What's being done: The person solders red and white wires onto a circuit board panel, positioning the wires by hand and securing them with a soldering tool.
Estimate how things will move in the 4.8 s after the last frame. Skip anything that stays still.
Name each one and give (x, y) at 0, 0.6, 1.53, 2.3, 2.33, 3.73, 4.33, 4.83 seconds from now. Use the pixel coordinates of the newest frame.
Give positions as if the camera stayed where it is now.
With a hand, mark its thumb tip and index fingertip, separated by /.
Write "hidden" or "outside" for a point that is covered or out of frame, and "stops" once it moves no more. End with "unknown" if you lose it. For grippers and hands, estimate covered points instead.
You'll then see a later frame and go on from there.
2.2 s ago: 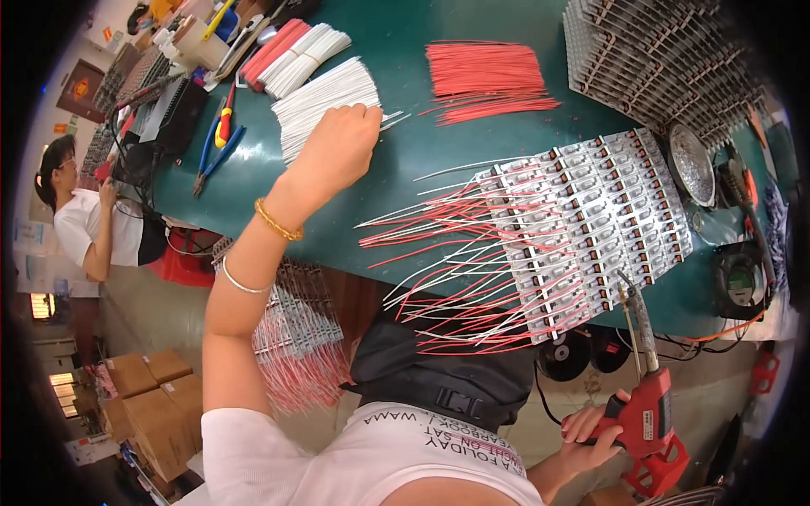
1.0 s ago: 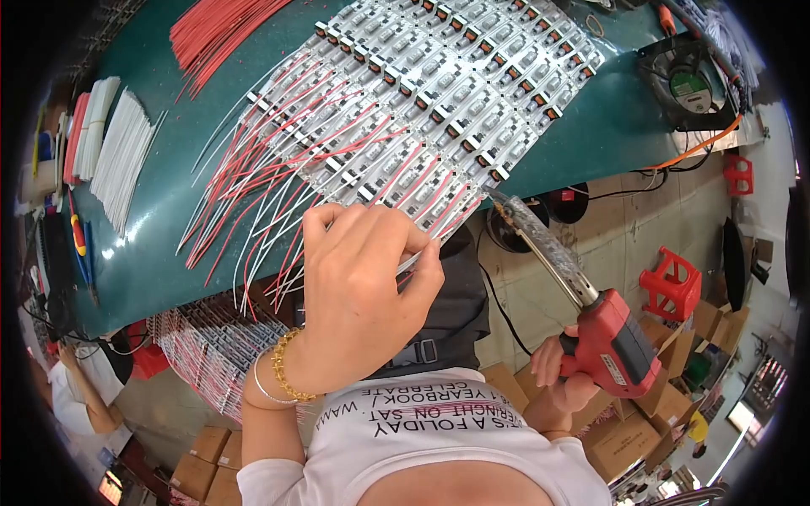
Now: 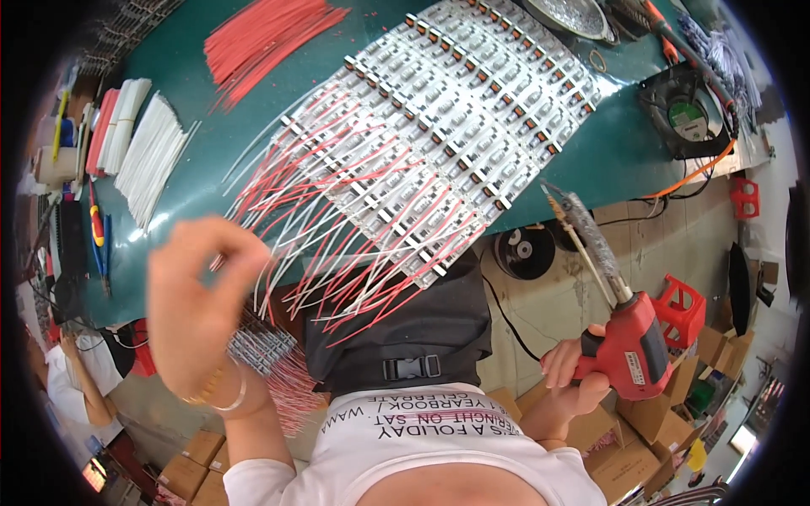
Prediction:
red soldering gun: (629, 342) (633, 299) (500, 190) (536, 212) (533, 212) (556, 238) (567, 247) (539, 242)
small bunch of white wires: (266, 259) (382, 196) (313, 119) (303, 149) (303, 149) hidden hidden hidden
small bunch of white wires: hidden hidden hidden hidden hidden (197, 148) (288, 134) (306, 162)
left hand: (262, 262)/(252, 252) (378, 199)/(373, 195) (311, 130)/(299, 140) (311, 143)/(298, 149) (311, 143)/(297, 149) (188, 150)/(184, 150) (278, 141)/(270, 150) (316, 158)/(304, 165)
right hand: (604, 390)/(594, 316) (605, 351)/(592, 268) (454, 248)/(474, 216) (505, 284)/(501, 220) (501, 283)/(498, 221) (523, 296)/(514, 228) (524, 309)/(514, 234) (509, 312)/(492, 243)

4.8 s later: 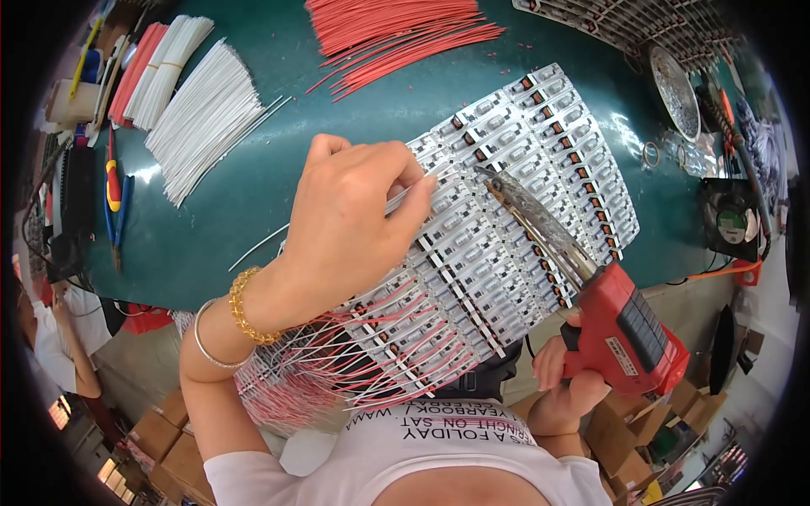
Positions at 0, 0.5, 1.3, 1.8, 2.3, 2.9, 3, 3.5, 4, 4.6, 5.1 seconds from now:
red soldering gun: (620, 323) (597, 320) (621, 337) (621, 337) (622, 329) (608, 336) (604, 333) (621, 342) (627, 311) (640, 243) (645, 247)
small bunch of white wires: (411, 190) (412, 181) (422, 203) (425, 201) (437, 169) (457, 209) (456, 205) (463, 204) (474, 198) (487, 170) (478, 160)
left hand: (425, 188)/(408, 193) (428, 180)/(407, 184) (429, 200)/(411, 207) (432, 199)/(411, 206) (427, 184)/(416, 185) (454, 208)/(435, 221) (451, 208)/(433, 220) (457, 209)/(440, 220) (472, 210)/(463, 203) (486, 186)/(471, 191) (474, 174)/(459, 171)
right hand: (597, 384)/(569, 303) (575, 363)/(556, 314) (588, 398)/(574, 312) (583, 395)/(574, 315) (580, 390)/(582, 314) (582, 392)/(569, 327) (576, 389)/(566, 330) (578, 389)/(583, 313) (577, 310)/(604, 278) (595, 247)/(581, 251) (603, 259)/(598, 237)

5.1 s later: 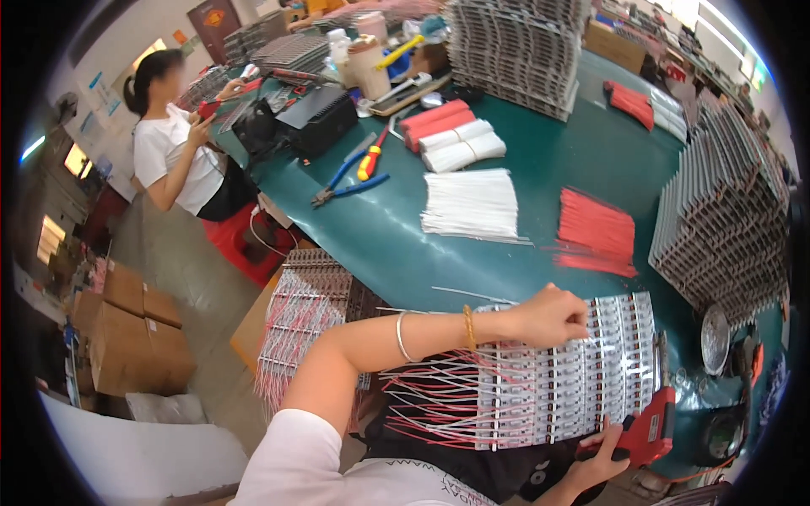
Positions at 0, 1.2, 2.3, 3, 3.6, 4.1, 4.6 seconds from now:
red soldering gun: (651, 425) (604, 480) (588, 494) (608, 490) (595, 487) (605, 485) (599, 492)
small bunch of white wires: (587, 328) (573, 348) (575, 347) (567, 362) (568, 361) (572, 354) (577, 371)
left hand: (582, 333)/(575, 330) (567, 349)/(560, 348) (570, 348)/(564, 346) (562, 358)/(562, 356) (557, 360)/(558, 358) (561, 361)/(562, 357) (566, 369)/(564, 370)
right hand: (620, 425)/(622, 414) (577, 502)/(583, 467) outside/(561, 487) outside/(582, 470) (564, 503)/(564, 475) outside/(580, 469) outside/(573, 477)

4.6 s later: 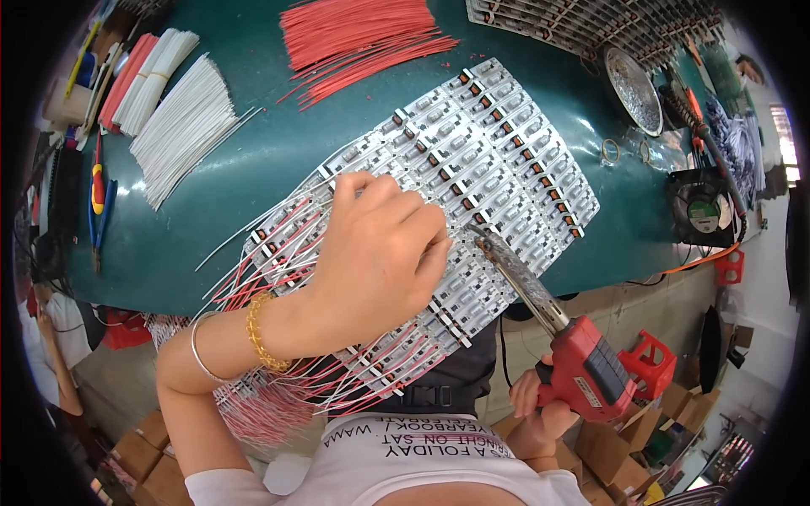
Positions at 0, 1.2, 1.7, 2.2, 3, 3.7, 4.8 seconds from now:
red soldering gun: (586, 364) (610, 333) (604, 341) (604, 346) (591, 374) (588, 378) (590, 390)
small bunch of white wires: hidden (220, 135) (215, 134) (284, 145) (454, 249) (455, 250) (468, 265)
left hand: (435, 239)/(429, 249) (211, 142)/(204, 136) (205, 128)/(198, 132) (265, 161)/(251, 163) (436, 258)/(432, 266) (439, 257)/(431, 263) (452, 276)/(441, 283)
right hand: (558, 420)/(543, 349) (591, 370)/(577, 318) (580, 375)/(569, 324) (578, 386)/(563, 328) (567, 427)/(543, 363) (555, 427)/(546, 357) (542, 430)/(547, 373)

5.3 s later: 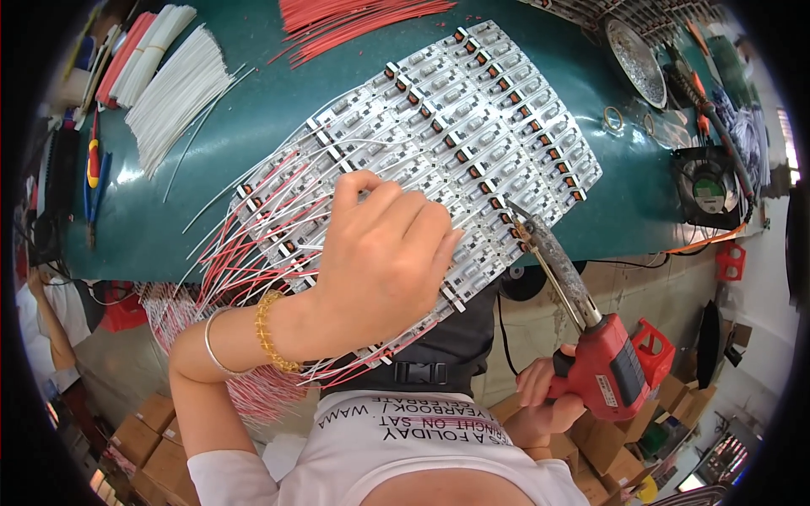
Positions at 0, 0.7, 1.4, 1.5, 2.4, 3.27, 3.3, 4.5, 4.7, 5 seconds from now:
red soldering gun: (605, 362) (597, 373) (597, 371) (601, 371) (607, 384) (589, 387) (587, 385) (584, 390) (593, 394) (600, 387)
small bunch of white wires: (463, 224) (473, 236) (474, 237) (477, 238) (486, 249) (485, 251) (484, 251) (493, 268) (493, 266) (492, 260)
left hand: (448, 238)/(436, 239) (460, 246)/(449, 248) (457, 245)/(446, 247) (460, 247)/(449, 249) (466, 258)/(466, 252) (463, 257)/(467, 254) (463, 256)/(467, 253) (471, 273)/(464, 281) stops
right hand: (578, 409)/(564, 335) (566, 425)/(559, 353) (566, 417)/(556, 345) (569, 417)/(560, 344) (582, 427)/(566, 356) (555, 427)/(554, 360) (556, 429)/(554, 360) (556, 430)/(545, 378) (563, 431)/(557, 377) (568, 431)/(566, 359)

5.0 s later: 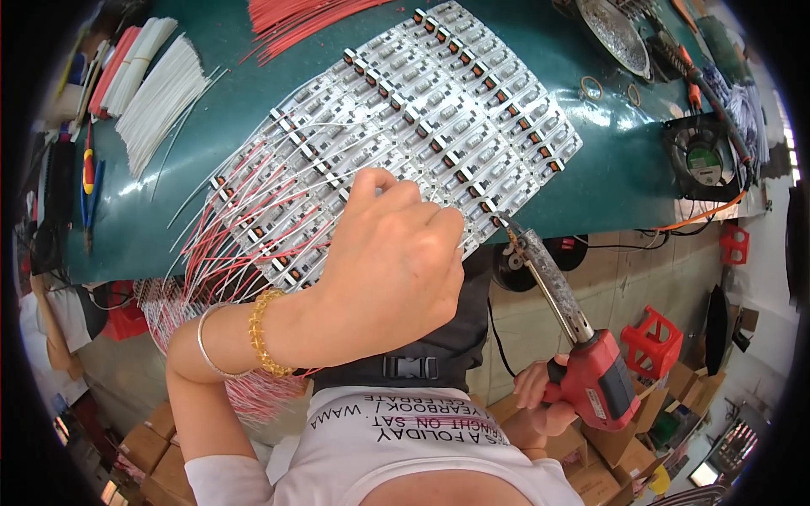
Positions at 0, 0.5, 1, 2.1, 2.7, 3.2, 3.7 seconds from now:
red soldering gun: (597, 376) (619, 283) (617, 191) (602, 204) (604, 211) stops
small bunch of red wires: hidden hidden hidden hidden outside (345, 2) outside
left hand: (444, 252)/(437, 261) (182, 119)/(175, 121) (216, 118)/(211, 98) (359, 71)/(350, 45) (353, 20)/(354, 8) (335, 3)/(324, 14) outside
right hand: (563, 424)/(559, 347) (593, 335)/(583, 257) (520, 198)/(521, 150) (576, 240)/(560, 191) (569, 243)/(560, 198) (559, 242)/(558, 195) (562, 239)/(556, 195)

